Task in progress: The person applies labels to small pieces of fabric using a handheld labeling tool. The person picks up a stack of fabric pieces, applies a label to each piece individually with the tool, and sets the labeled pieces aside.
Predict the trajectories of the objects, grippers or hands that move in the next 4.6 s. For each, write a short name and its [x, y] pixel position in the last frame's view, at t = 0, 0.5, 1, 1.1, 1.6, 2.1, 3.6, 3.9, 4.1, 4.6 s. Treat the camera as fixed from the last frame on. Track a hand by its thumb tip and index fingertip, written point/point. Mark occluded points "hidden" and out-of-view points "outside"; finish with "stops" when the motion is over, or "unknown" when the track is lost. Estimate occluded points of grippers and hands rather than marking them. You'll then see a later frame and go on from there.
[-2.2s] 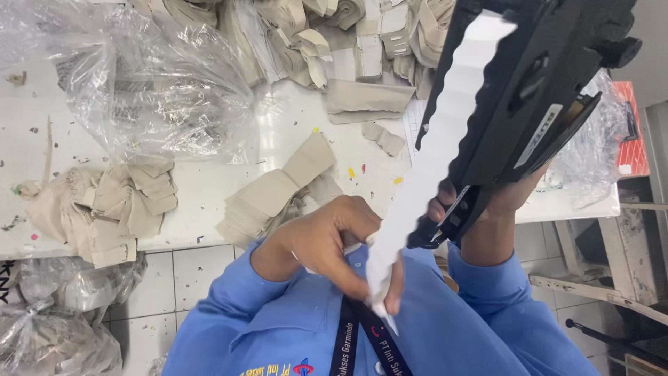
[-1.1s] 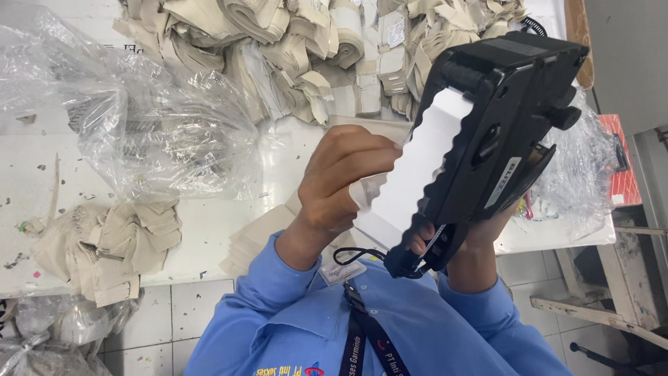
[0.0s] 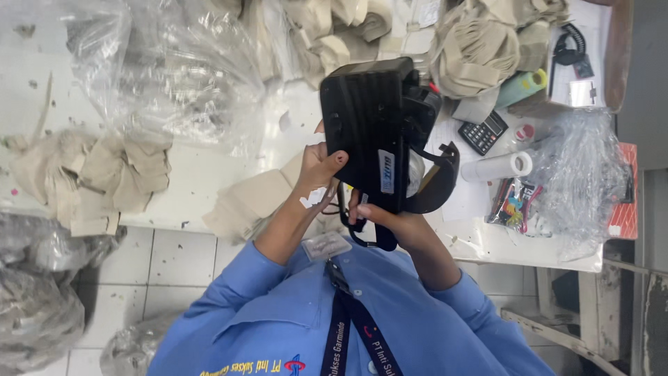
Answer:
black handheld label gun: [378, 141] [385, 153] [386, 151] [392, 153] [554, 214] [480, 260] [401, 226] [397, 223] [401, 227] [400, 188]
white scalloped label backing strip: hidden hidden [323, 201] [327, 195] [397, 236] hidden hidden hidden hidden hidden
clump of small white stickers: [312, 197] [296, 235] hidden hidden hidden [409, 214] [349, 180] [340, 169] [339, 171] [331, 166]
left hand: [326, 143]/[350, 148] [309, 183]/[330, 168] [321, 196]/[313, 177] [333, 194]/[322, 175] [404, 238]/[406, 236] [447, 191]/[464, 203] [356, 131]/[412, 136] [343, 121]/[398, 128] [338, 119]/[394, 124] [338, 114]/[345, 143]
right hand: [346, 212]/[345, 204] [354, 215]/[353, 218] [345, 227]/[334, 217] [355, 229]/[343, 219] [494, 246]/[491, 235] [442, 294]/[452, 286] [412, 241]/[422, 243] [410, 242]/[413, 237] [404, 245]/[400, 225] [403, 218]/[414, 215]

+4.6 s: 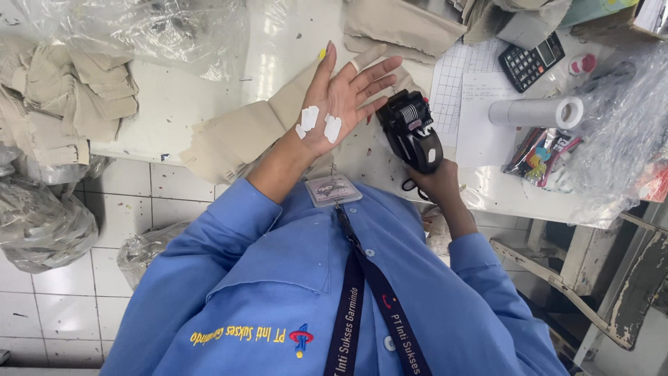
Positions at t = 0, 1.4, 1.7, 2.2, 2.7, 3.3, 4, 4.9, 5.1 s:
black handheld label gun: [410, 133] [412, 127] [412, 127] [412, 127] [412, 127] [417, 130] [412, 127] [383, 165] [390, 156]
stack of beige fabric pieces: [256, 127] [256, 127] [256, 127] [256, 127] [288, 114] [271, 107] [278, 107] [264, 96] [266, 100]
clump of small white stickers: [319, 124] [378, 167] [383, 170] hidden hidden hidden hidden hidden hidden
left hand: [331, 49]/[340, 92] [376, 103]/[358, 62] [377, 93]/[366, 56] [385, 88]/[391, 75] [307, 92]/[313, 80] [423, 125]/[404, 81] [314, 87]/[313, 90] [243, 138]/[231, 135] [234, 138]/[232, 132]
right hand: [408, 172]/[421, 167] [369, 171]/[387, 170] [375, 175]/[386, 171] [464, 251]/[465, 247] [467, 186]/[492, 178] [426, 92]/[422, 83] [404, 176]/[426, 168] [362, 192]/[388, 174] [366, 185]/[383, 173]

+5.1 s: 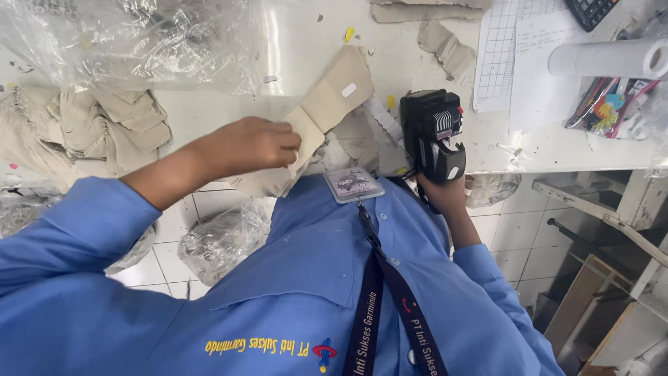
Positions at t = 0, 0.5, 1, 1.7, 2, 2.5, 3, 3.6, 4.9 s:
black handheld label gun: [434, 134] [435, 130] [412, 141] [391, 143] [388, 142] [391, 141] [388, 138] [386, 141] [379, 123]
left hand: [284, 168]/[282, 162] [350, 80]/[338, 63] [352, 111]/[336, 117] [354, 80]/[335, 91] [353, 76]/[339, 82] [349, 82]/[342, 100] [351, 98]/[328, 86] [346, 80]/[335, 96] [349, 80]/[339, 75]
right hand: [418, 178]/[433, 161] [423, 177]/[424, 173] [410, 184]/[426, 182] [391, 174]/[409, 176] [381, 164]/[400, 169] [393, 178]/[404, 165] [398, 183]/[410, 173] [390, 176]/[401, 172] [389, 170]/[400, 165]

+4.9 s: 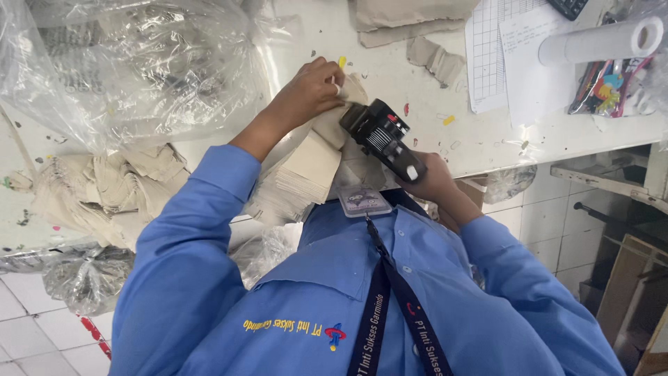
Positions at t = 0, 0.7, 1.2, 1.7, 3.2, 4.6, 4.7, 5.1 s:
black handheld label gun: [382, 138] [392, 148] [387, 147] [379, 137] [385, 144] [382, 142] [396, 149] [391, 145]
left hand: [348, 108]/[338, 105] [344, 115]/[342, 122] [345, 110]/[329, 106] [344, 105]/[330, 104] [349, 98]/[330, 105] [346, 102]/[329, 104] [347, 120]/[344, 119] [351, 97]/[349, 103]
right hand: [398, 182]/[409, 176] [404, 188]/[418, 187] [406, 187]/[419, 184] [392, 182]/[402, 172] [399, 184]/[423, 190] [398, 185]/[406, 175] [406, 192]/[425, 188] [394, 185]/[406, 164]

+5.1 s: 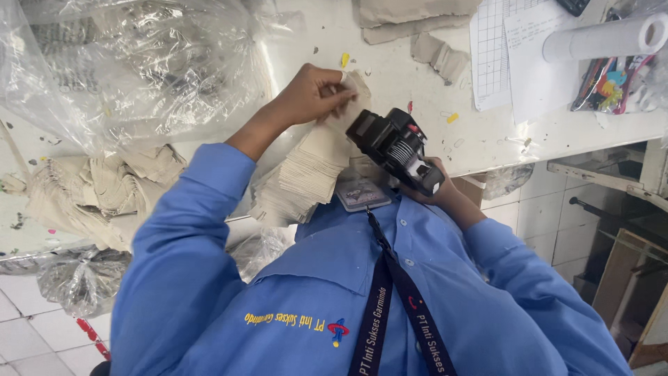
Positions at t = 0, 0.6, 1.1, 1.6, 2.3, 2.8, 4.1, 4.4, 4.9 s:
black handheld label gun: [395, 148] [396, 145] [400, 147] [377, 142] [404, 146] [401, 150] [395, 149] [402, 149] [405, 150]
left hand: [356, 101]/[355, 107] [355, 105]/[330, 103] [350, 112]/[342, 122] [344, 105]/[335, 104] [335, 146]/[330, 141] [328, 97]/[327, 111] [323, 100]/[330, 105] [339, 148]/[336, 136] [330, 94]/[333, 111]
right hand: [398, 189]/[410, 168] [409, 188]/[424, 184] [402, 190]/[411, 175] [394, 188]/[406, 178] [402, 185]/[414, 182] [409, 195]/[424, 192] [402, 194]/[420, 189] [408, 191]/[421, 190] [417, 195]/[428, 191]

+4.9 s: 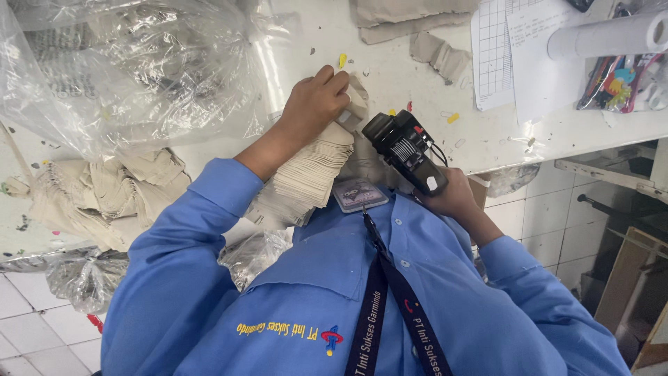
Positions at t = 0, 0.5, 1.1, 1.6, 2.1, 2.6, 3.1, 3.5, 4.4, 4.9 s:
black handheld label gun: [405, 149] [386, 138] [511, 326] [433, 345] outside outside [463, 373] [489, 249] [494, 108] [503, 130]
stack of beige fabric pieces: [316, 157] [310, 165] [305, 197] [305, 197] [305, 197] [305, 197] [305, 197] [305, 197] [331, 190] [318, 172]
left hand: [327, 93]/[329, 111] [319, 152]/[328, 144] [492, 302]/[491, 237] [436, 297]/[380, 313] [424, 347]/[394, 359] [437, 319]/[404, 358] [463, 328]/[421, 347] [503, 325]/[480, 230] [375, 199]/[317, 170] [332, 197]/[313, 189]
right hand: [417, 195]/[428, 190] [404, 187]/[411, 173] [574, 355]/[544, 260] [497, 349]/[475, 312] [491, 374]/[508, 364] [517, 373]/[491, 363] [528, 369]/[490, 323] [524, 254]/[504, 193] [514, 108]/[519, 97] [373, 170]/[364, 149]

